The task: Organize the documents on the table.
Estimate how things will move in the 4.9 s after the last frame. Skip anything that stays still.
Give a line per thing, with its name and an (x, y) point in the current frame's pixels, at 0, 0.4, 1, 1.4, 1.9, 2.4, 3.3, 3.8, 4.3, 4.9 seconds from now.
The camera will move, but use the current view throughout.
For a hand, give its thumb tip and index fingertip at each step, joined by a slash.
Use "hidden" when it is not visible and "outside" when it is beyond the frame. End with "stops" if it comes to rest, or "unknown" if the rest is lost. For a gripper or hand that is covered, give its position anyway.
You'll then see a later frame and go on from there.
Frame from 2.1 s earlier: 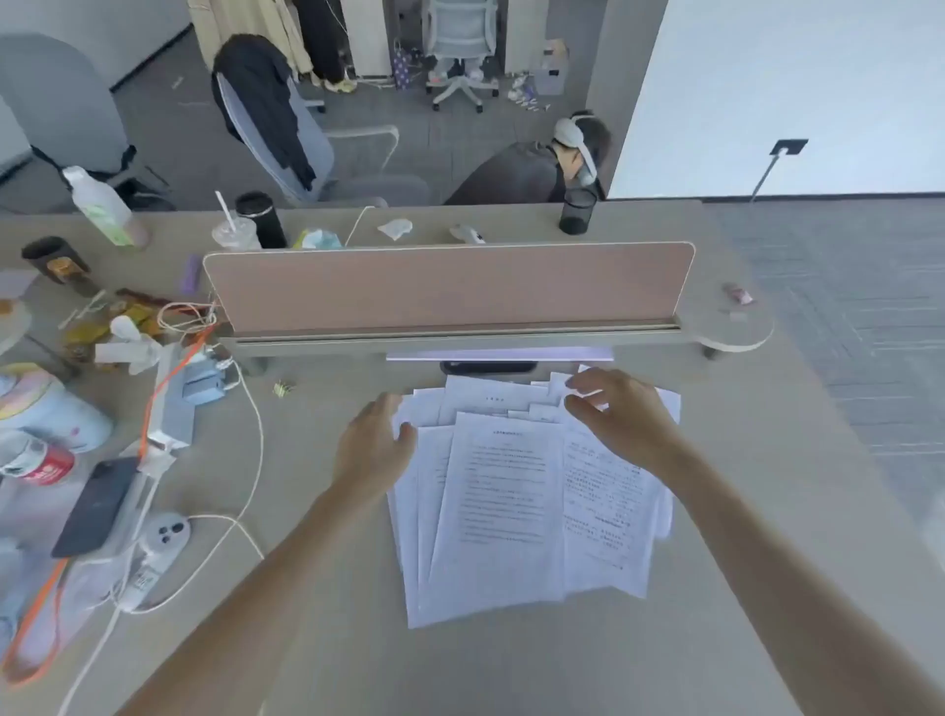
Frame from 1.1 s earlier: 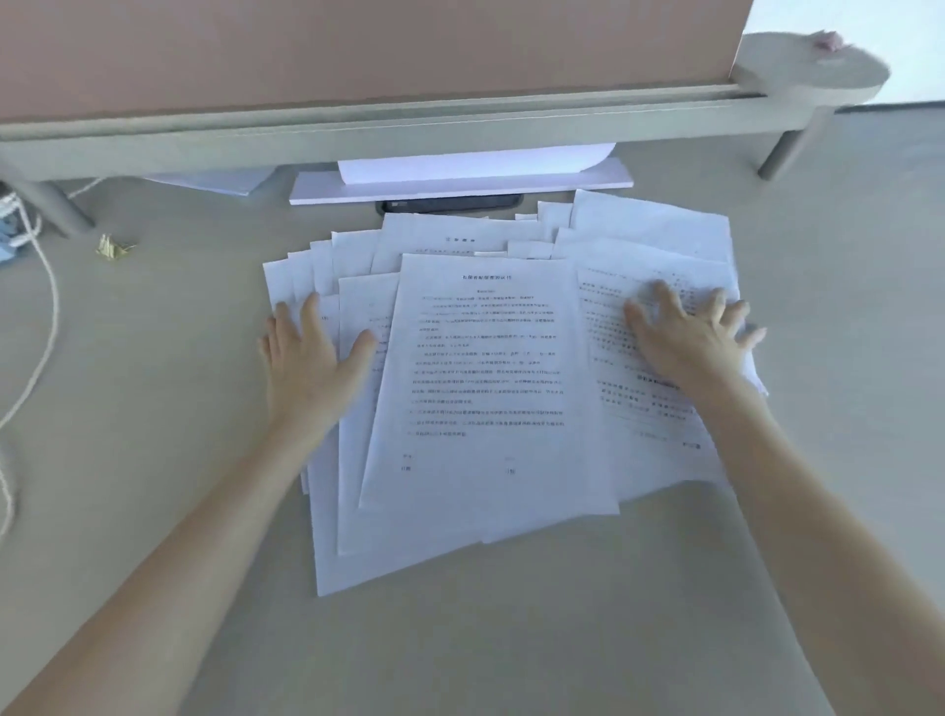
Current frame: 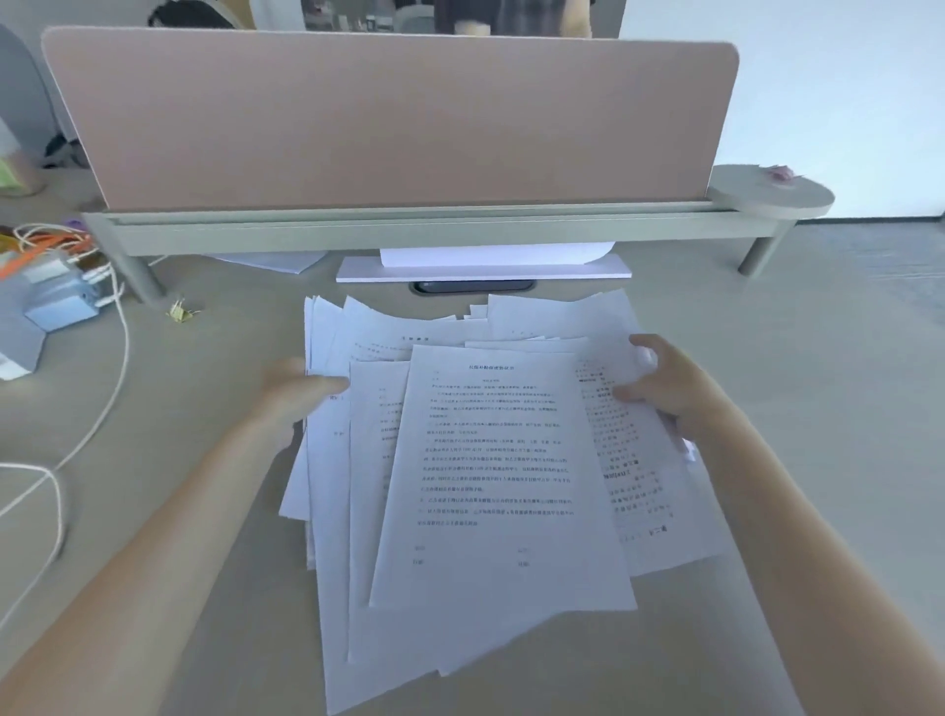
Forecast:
stack of white printed documents: (495, 465) (475, 443) (487, 453) (452, 450) (418, 452) (432, 489) (387, 427) (347, 406) (306, 421) (387, 483)
left hand: (344, 386)/(338, 382) (314, 367)/(307, 372) (360, 411)/(359, 387) (302, 395)/(307, 380) (243, 407)/(251, 383) (336, 443)/(334, 403) (237, 411)/(248, 383) (185, 392)/(202, 353) (100, 403)/(159, 351) (266, 437)/(275, 412)
right hand: (618, 398)/(627, 347) (613, 387)/(623, 376) (596, 389)/(589, 374) (597, 395)/(586, 378) (602, 389)/(594, 378) (556, 407)/(542, 387) (584, 394)/(574, 370) (589, 400)/(571, 371) (582, 402)/(566, 380) (577, 341)/(544, 376)

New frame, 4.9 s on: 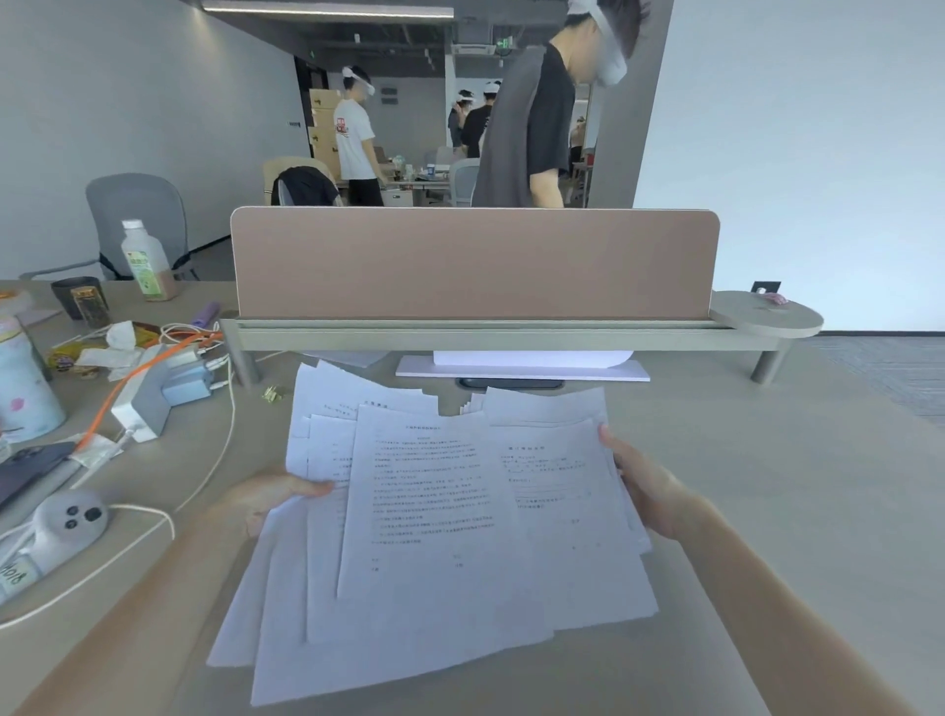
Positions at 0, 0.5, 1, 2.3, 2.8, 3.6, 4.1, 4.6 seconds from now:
stack of white printed documents: (443, 524) (448, 491) (458, 479) (484, 403) (494, 361) (500, 379) (492, 390) (498, 395)
left hand: (341, 495)/(345, 477) (353, 495)/(358, 471) (350, 495)/(354, 477) (433, 388)/(442, 368) (446, 353)/(445, 339) (453, 338)/(451, 327) (450, 358)/(451, 353) (455, 385)/(455, 380)
right hand: (596, 430)/(569, 460) (589, 379)/(576, 363) (552, 385)/(539, 369) (537, 382)/(541, 368) (555, 337)/(565, 316) (563, 301)/(618, 237) (562, 302)/(554, 268) (557, 332)/(599, 278)

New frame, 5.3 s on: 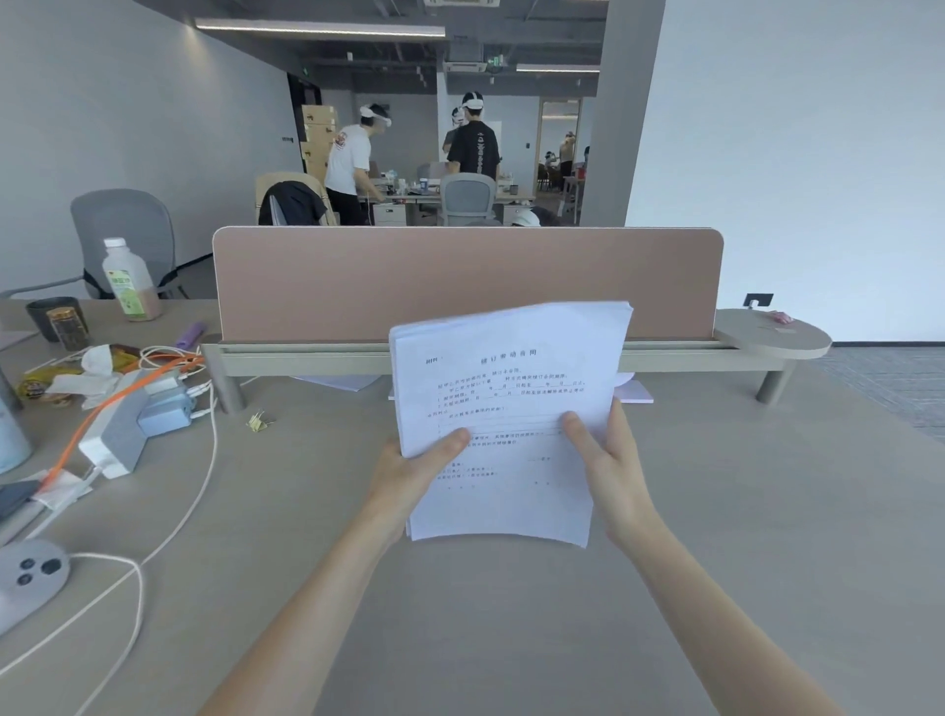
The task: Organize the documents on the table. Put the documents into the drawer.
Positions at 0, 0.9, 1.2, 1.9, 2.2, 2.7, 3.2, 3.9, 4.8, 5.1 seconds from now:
stack of white printed documents: (506, 424) (496, 428) (501, 449) (627, 500) (839, 595) outside hidden hidden outside hidden
left hand: (468, 431)/(460, 420) (461, 447)/(463, 445) (461, 454)/(467, 451) (532, 470)/(560, 476) (676, 524)/(682, 529) outside outside outside outside outside
right hand: (569, 408)/(570, 383) (568, 464)/(560, 450) (566, 473)/(554, 457) (721, 526)/(700, 506) (932, 628)/(899, 599) outside unknown

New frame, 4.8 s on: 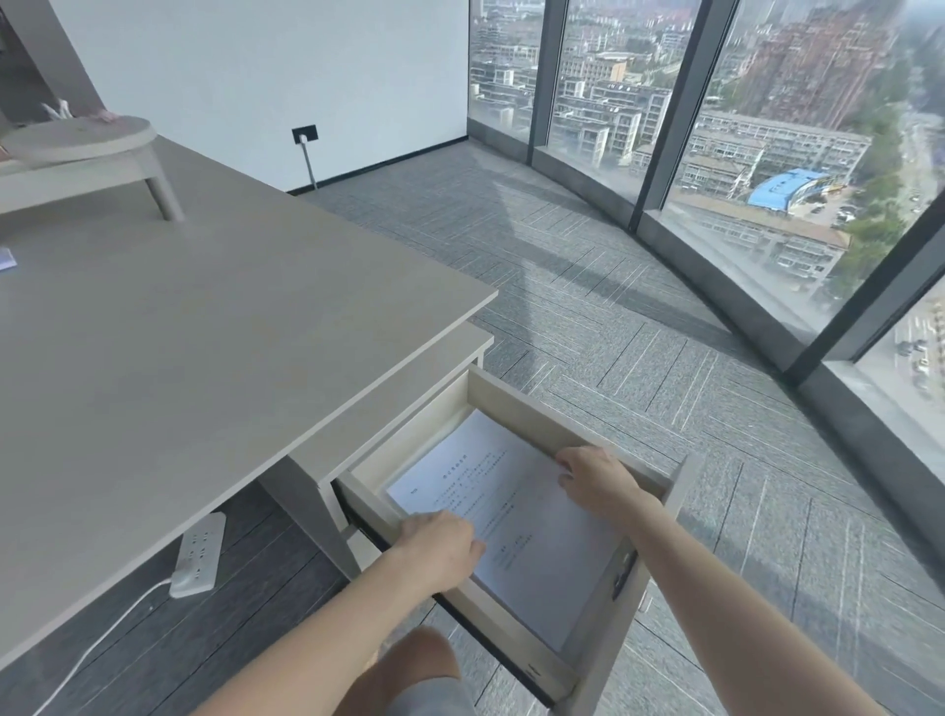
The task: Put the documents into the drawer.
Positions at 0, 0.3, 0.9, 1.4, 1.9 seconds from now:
stack of white printed documents: (509, 517) (520, 543) (388, 498) stops
light wooden desk drawer: (509, 534) (509, 534) (497, 530) (457, 495) (429, 471)
left hand: (481, 531)/(453, 543) (449, 466)/(427, 480) (339, 419)/(345, 363) (348, 415)/(358, 349) (351, 410)/(358, 349)
right hand: (572, 478)/(572, 484) (589, 483)/(584, 478) (651, 588)/(627, 558) (580, 547)/(564, 502) (487, 494)/(493, 462)

